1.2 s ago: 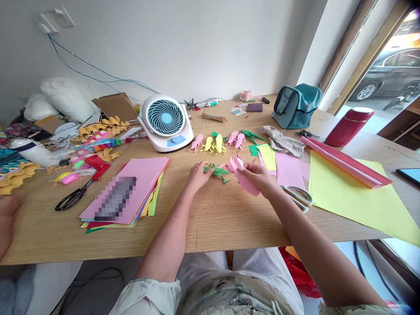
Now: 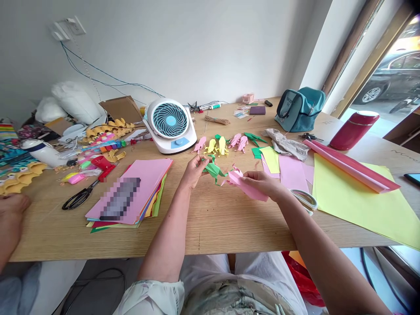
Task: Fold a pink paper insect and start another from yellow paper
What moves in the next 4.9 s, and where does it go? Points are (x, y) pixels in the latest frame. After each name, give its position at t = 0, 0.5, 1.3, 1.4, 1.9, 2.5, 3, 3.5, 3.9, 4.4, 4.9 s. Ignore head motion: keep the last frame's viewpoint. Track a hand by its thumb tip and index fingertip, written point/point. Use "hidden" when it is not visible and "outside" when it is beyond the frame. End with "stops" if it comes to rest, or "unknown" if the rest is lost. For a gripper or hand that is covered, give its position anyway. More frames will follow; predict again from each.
large pink folded paper insect: (247, 186) (242, 181) (239, 187) stops
green folded paper insect: (214, 170) (206, 167) (216, 168) (216, 169) (215, 165) (211, 162) (210, 168) (214, 169) (216, 169) (217, 170) (218, 166)
left hand: (211, 160)/(206, 162) (204, 154)/(200, 157) (214, 157)/(210, 161) (215, 157)/(210, 161) (210, 154)/(207, 157) (205, 152)/(202, 155) (208, 155)/(204, 157) (212, 157)/(208, 159) (214, 158)/(210, 160) stops
right hand: (241, 178)/(242, 185) (238, 175)/(241, 180) (233, 178)/(233, 186) (233, 178)/(232, 186) (236, 173)/(235, 181) (237, 175)/(236, 184) (233, 179)/(236, 189) (233, 176)/(231, 182) (232, 177)/(231, 185) (233, 177)/(232, 186) (234, 176)/(238, 177)

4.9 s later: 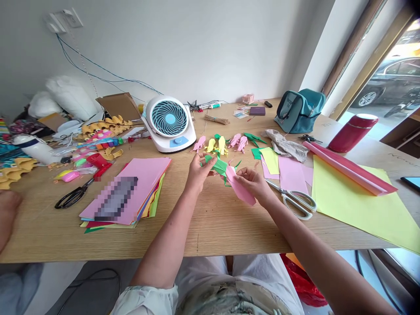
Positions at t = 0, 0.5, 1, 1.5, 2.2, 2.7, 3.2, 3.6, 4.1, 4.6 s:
large pink folded paper insect: (240, 186) (242, 185) (240, 188) (235, 178) (239, 180) (240, 180) (240, 179) (239, 179) (239, 180) (242, 179)
green folded paper insect: (219, 166) (221, 164) (218, 164) (222, 165) (224, 168) (225, 169) (226, 168) (225, 169) (226, 168) (229, 168)
left hand: (217, 157)/(210, 156) (228, 163)/(231, 161) (223, 161)/(229, 164) (219, 162)/(231, 165) (219, 161)/(234, 164) (220, 160)/(236, 166) (223, 161)/(235, 164) (227, 164)/(231, 167) (231, 166)/(236, 167) (230, 163)/(240, 166)

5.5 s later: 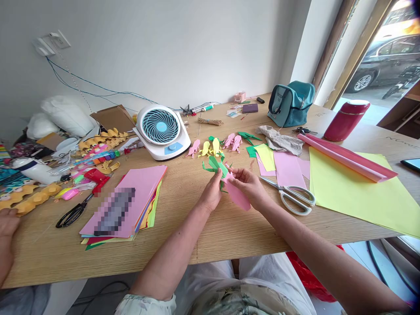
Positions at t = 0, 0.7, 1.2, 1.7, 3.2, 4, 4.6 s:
large pink folded paper insect: (236, 192) (232, 196) (233, 191) (238, 183) (235, 189) (238, 189) (234, 188)
green folded paper insect: (219, 167) (216, 172) (216, 171) (222, 163) (225, 161) (224, 164) (219, 161)
left hand: (220, 168)/(231, 168) (210, 163)/(213, 164) (215, 166)/(214, 164) (221, 170)/(214, 162) (220, 173)/(223, 171) (221, 175)/(223, 177) (220, 177)/(222, 178)
right hand: (229, 178)/(231, 174) (226, 181)/(230, 176) (229, 175)/(229, 178) (231, 172)/(232, 181) (231, 175)/(232, 185) (231, 174)/(233, 186) (225, 179)/(225, 182)

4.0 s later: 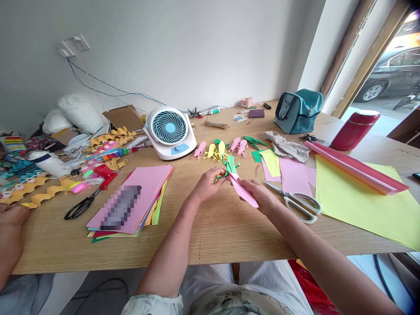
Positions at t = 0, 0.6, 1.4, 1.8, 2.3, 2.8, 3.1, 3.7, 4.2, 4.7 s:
green folded paper insect: (230, 166) (225, 163) (226, 166) (226, 167) (226, 166) (232, 163) (228, 166) (222, 171) stops
left hand: (227, 177)/(228, 179) (226, 179)/(227, 180) (227, 181)/(228, 185) (226, 187)/(228, 189) (230, 184)/(229, 186) (233, 185)/(230, 186) (236, 190)/(235, 190) (228, 171)/(229, 169) (224, 168)/(224, 171) (225, 168)/(223, 167)
right hand: (237, 177)/(238, 189) (232, 181)/(231, 184) (234, 180)/(233, 182) (235, 182)/(235, 183) (237, 178)/(232, 181) (240, 173)/(239, 186) (240, 173)/(242, 184) (238, 179)/(239, 184) (230, 182)/(235, 191) (233, 178)/(235, 188)

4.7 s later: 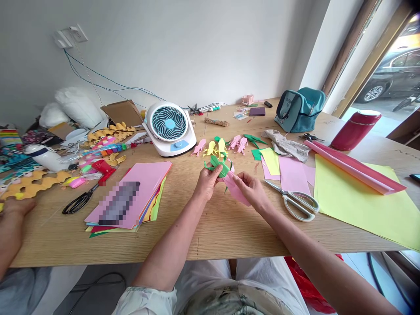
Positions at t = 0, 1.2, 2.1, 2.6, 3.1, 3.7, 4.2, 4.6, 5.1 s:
large pink folded paper insect: (236, 189) (230, 187) (235, 195) (235, 192) (233, 192) (234, 192) (232, 186) (228, 175) (244, 171)
green folded paper insect: (220, 167) (222, 162) (229, 168) (225, 166) (225, 165) (225, 165) (219, 165) (207, 166) (217, 169)
left hand: (224, 166)/(223, 165) (227, 170)/(225, 168) (233, 174)/(231, 172) (231, 173)/(228, 168) (226, 168)/(224, 172) (229, 170)/(220, 177) (224, 168)/(221, 170) (216, 166)/(212, 168) (225, 170)/(222, 169)
right hand: (233, 176)/(234, 185) (238, 173)/(234, 175) (237, 173)/(236, 177) (239, 172)/(240, 172) (232, 179)/(233, 187) (233, 178)/(236, 188) (236, 173)/(234, 179) (235, 174)/(240, 172) (244, 166)/(244, 168)

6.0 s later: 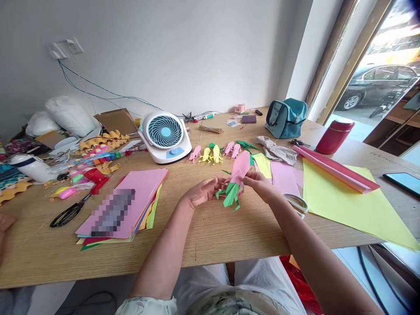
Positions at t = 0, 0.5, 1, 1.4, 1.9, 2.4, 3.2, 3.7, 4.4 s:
large pink folded paper insect: (241, 167) (234, 166) (236, 174) (233, 171) (204, 160) (222, 148) (226, 144) (227, 144) (223, 145)
green folded paper insect: (231, 193) (231, 197) (232, 201) (231, 198) (208, 182) (222, 166) (230, 157) stops
left hand: (217, 178)/(230, 182) (235, 191)/(234, 184) (237, 194)/(237, 186) (235, 191)/(234, 185) (210, 176)/(206, 173) (225, 160)/(220, 158) (225, 155)/(225, 152) (221, 175)/(223, 171) (230, 161)/(228, 158)
right hand: (240, 177)/(238, 181) (234, 182)/(234, 178) (238, 176)/(244, 179) (244, 168)/(244, 171) (247, 167)/(247, 170) (249, 166)/(249, 170) (241, 170)/(239, 175) (240, 172)/(240, 175) (223, 145)/(227, 148)

